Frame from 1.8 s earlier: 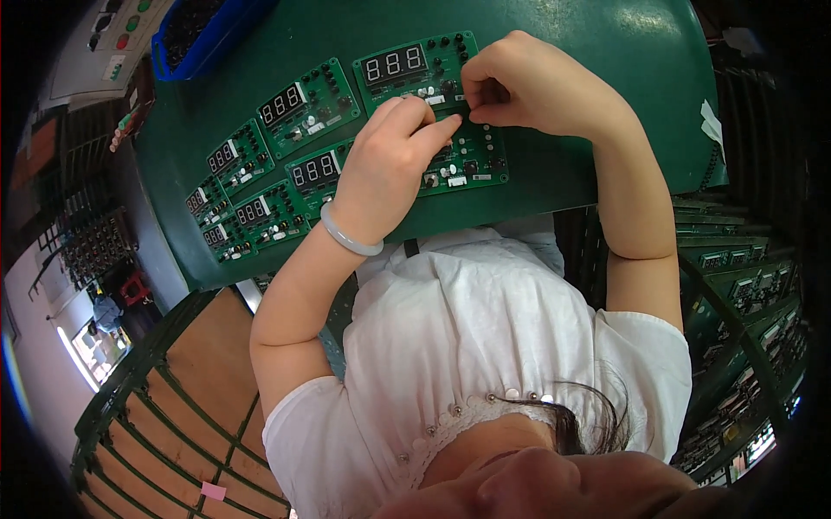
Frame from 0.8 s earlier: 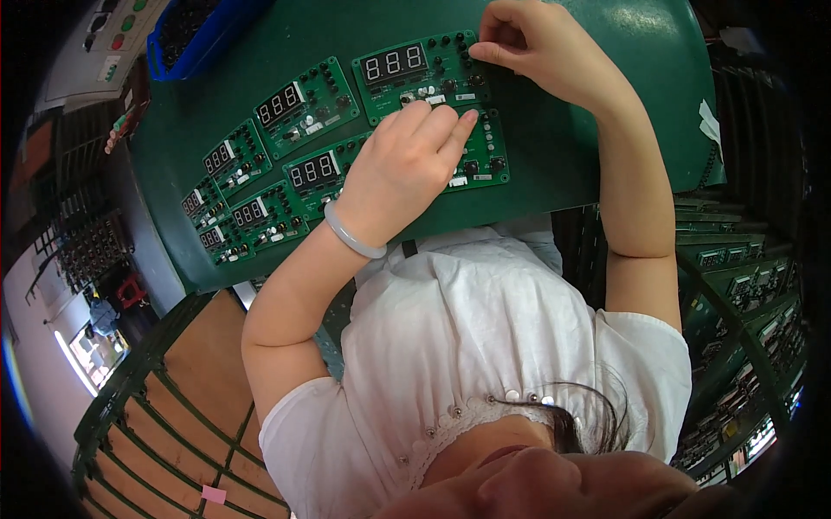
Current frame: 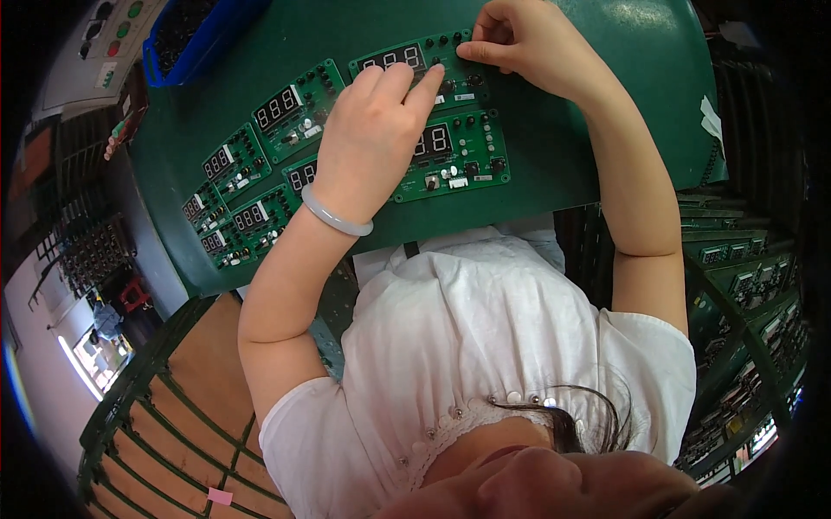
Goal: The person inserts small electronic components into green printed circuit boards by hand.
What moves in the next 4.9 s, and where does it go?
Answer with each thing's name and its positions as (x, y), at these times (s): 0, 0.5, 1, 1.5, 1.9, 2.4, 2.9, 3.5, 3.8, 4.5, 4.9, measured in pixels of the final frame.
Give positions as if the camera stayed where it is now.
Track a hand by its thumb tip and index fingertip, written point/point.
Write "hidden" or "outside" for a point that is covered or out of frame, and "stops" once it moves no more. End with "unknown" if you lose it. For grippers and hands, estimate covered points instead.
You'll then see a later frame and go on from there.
handful of small black components: hidden hidden hidden hidden hidden (383, 239) (405, 239) (418, 238) (421, 242) (434, 242) (433, 240)
left hand: (409, 111)/(437, 73) (411, 107)/(435, 65) (406, 108)/(439, 62) (395, 140)/(409, 85) (391, 244)/(407, 216) (349, 212)/(388, 206) (371, 222)/(420, 188) (401, 216)/(434, 192) (407, 225)/(436, 190) (407, 211)/(448, 185) (416, 214)/(448, 179)
right hand: (472, 54)/(498, 51) (472, 31)/(494, 45) (468, 37)/(493, 46) (433, 123)/(432, 44) (438, 134)/(439, 42) (431, 125)/(428, 42) (437, 235)/(415, 232) (436, 225)/(424, 218) (433, 229)/(423, 223) (453, 227)/(447, 222) (440, 235)/(429, 231)

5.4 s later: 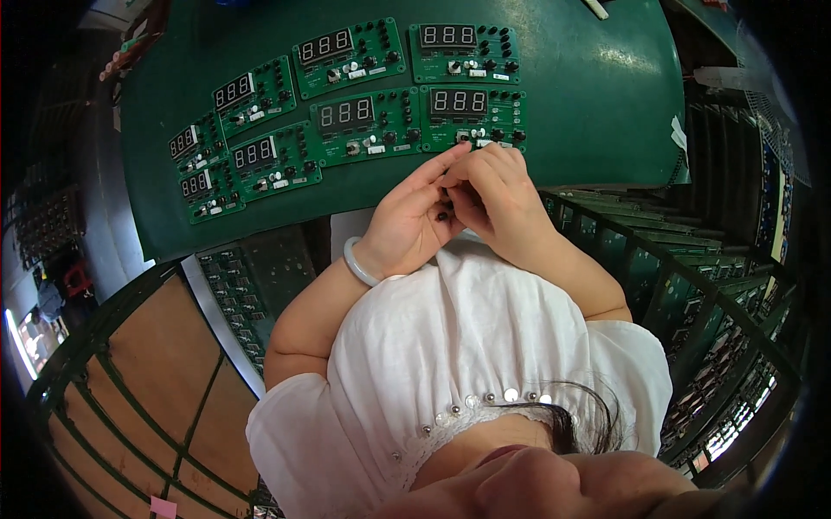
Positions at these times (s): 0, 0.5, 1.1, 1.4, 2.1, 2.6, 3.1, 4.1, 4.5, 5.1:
handful of small black components: (444, 205) (445, 196) (444, 202) hidden hidden hidden hidden (458, 114) hidden hidden
left hand: (441, 182)/(467, 149) (444, 182)/(463, 163) (443, 179)/(460, 169) (446, 153)/(457, 167) (493, 99)/(483, 99) (493, 110)/(489, 109) (493, 111)/(487, 110) (462, 84)/(504, 105) (454, 83)/(487, 88) (460, 144)/(483, 111)
right hand: (457, 198)/(455, 186) (536, 109)/(539, 96) (532, 109)/(530, 98) (532, 120)/(533, 107) (523, 128)/(521, 118) (522, 131)/(518, 120) (526, 135)/(512, 118) (505, 129)/(503, 103) (517, 122)/(520, 115) (480, 128)/(489, 133)

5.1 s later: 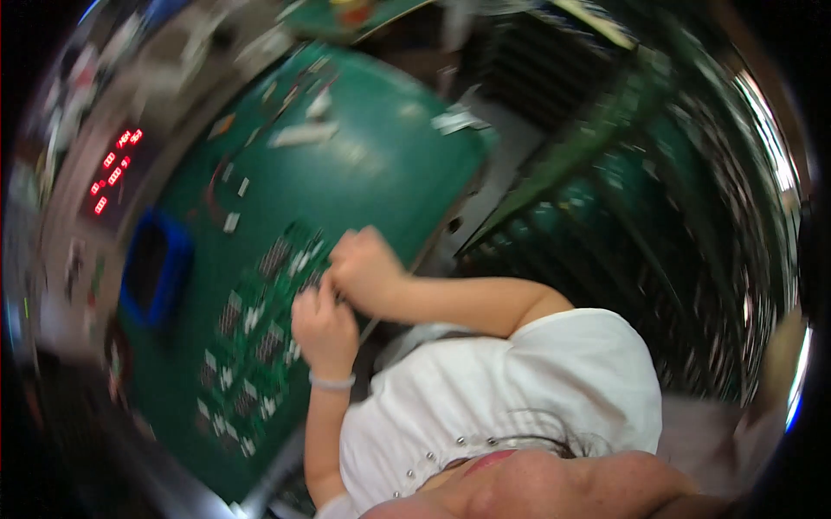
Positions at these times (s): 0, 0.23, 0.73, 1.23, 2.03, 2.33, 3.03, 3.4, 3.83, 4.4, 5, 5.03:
left hand: (337, 306)/(329, 277) (328, 300)/(321, 276) (317, 281)/(312, 256) (324, 280)/(310, 258) (320, 277)/(308, 256) (314, 278)/(301, 258) (312, 266)/(296, 248) (321, 271)/(305, 259) (320, 282)/(310, 278) (324, 285)/(312, 282) (333, 297)/(319, 293) (331, 299)/(320, 296)
right hand: (341, 285)/(348, 282) (328, 279)/(334, 277) (322, 264)/(328, 262) (317, 272)/(306, 233) (314, 276)/(302, 251) (320, 278)/(303, 251) (323, 278)/(302, 241) (326, 277)/(308, 245) (276, 247)/(265, 212) unknown

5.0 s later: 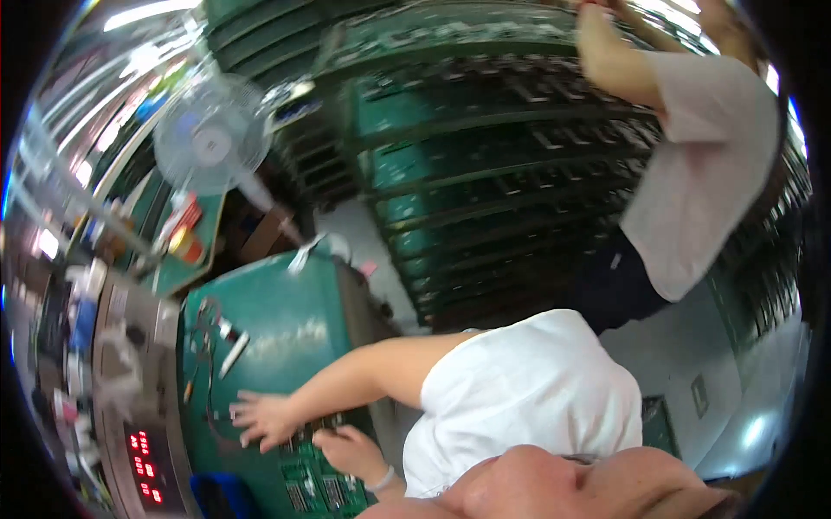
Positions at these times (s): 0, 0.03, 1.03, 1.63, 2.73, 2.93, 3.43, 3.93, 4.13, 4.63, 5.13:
left hand: (343, 423)/(333, 428) (343, 425)/(334, 430) (391, 515)/(386, 518) (394, 518)/outside outside outside (399, 518)/(366, 513) (400, 507)/(374, 500) (405, 508)/(383, 506) outside outside
right hand: (266, 455)/(244, 444) (266, 453)/(246, 443) (297, 427)/(265, 411) (335, 477)/(300, 462) (386, 461)/(348, 459) (398, 484)/(361, 488) (394, 477)/(356, 480) (371, 496)/(332, 493) outside outside outside

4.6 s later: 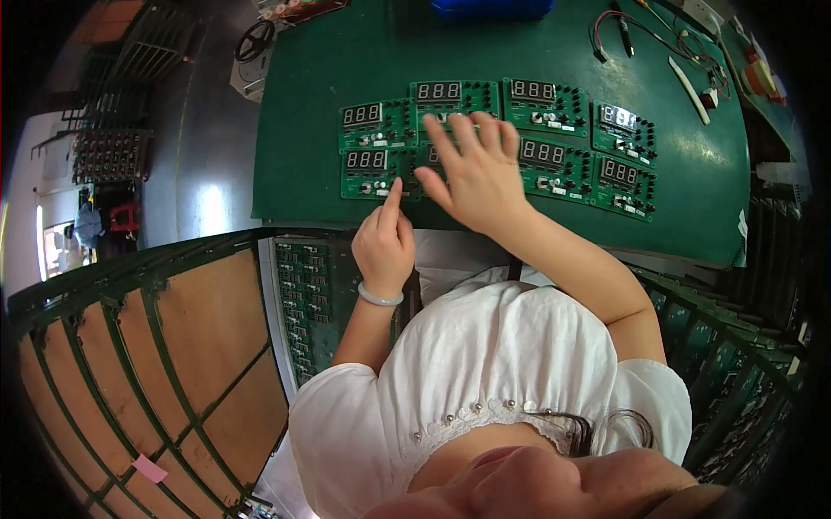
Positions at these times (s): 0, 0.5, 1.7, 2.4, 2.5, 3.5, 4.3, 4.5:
green circuit board with three-digit display: (623, 134) (623, 134) (623, 134) (623, 134) (623, 134) (622, 137) (658, 155) (656, 187)
green circuit board with three-digit display: (623, 188) (623, 188) (623, 188) (623, 188) (623, 188) (620, 188) (646, 220) (640, 256)
left hand: (399, 215)/(398, 181) (402, 221)/(395, 187) outside (520, 216)/(548, 136) (521, 208)/(541, 132) (591, 215)/(590, 159) (601, 195)/(601, 173) (621, 231)/(625, 217)
right hand: (422, 172)/(438, 121) (393, 184)/(403, 139) (626, 250)/(633, 233) (623, 232)/(642, 153) (625, 225)/(644, 146) (656, 174)/(660, 151) (685, 198)/(680, 181) (682, 227)/(675, 207)

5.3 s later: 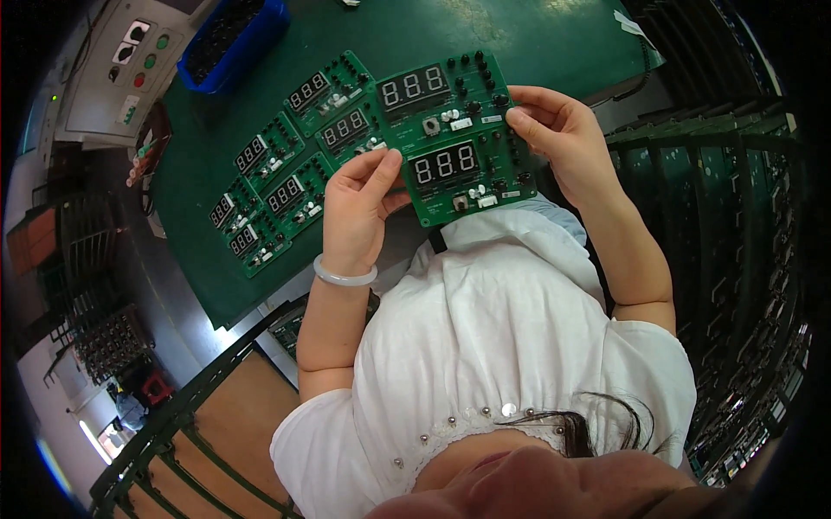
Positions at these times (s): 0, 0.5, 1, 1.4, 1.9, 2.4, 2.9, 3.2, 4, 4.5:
green circuit board with three-digit display: (443, 99) (334, 150) (281, 278) (268, 317) (268, 320) (248, 313) (238, 298) (243, 283) (244, 281) (250, 286)
green circuit board with three-digit display: (469, 173) (391, 213) (335, 330) (319, 359) (317, 361) (303, 355) (296, 341) (296, 326) (301, 324) (309, 332)
left hand: (392, 155)/(402, 159) (352, 194)/(348, 189) (326, 249)/(354, 262) (318, 286)/(338, 297) (299, 287)/(337, 299) (294, 282)/(309, 291) (289, 270)/(293, 281) (279, 246)/(281, 263) (278, 238)/(278, 255) (292, 250)/(293, 264)
right hand: (507, 119)/(496, 98) (377, 184)/(360, 150) (431, 182)/(419, 176) (452, 225)/(445, 223) (449, 232)/(444, 232) (451, 235)/(446, 233) (448, 235)/(443, 236) (448, 238)/(442, 237) (447, 235)/(442, 233) (448, 231)/(442, 229)

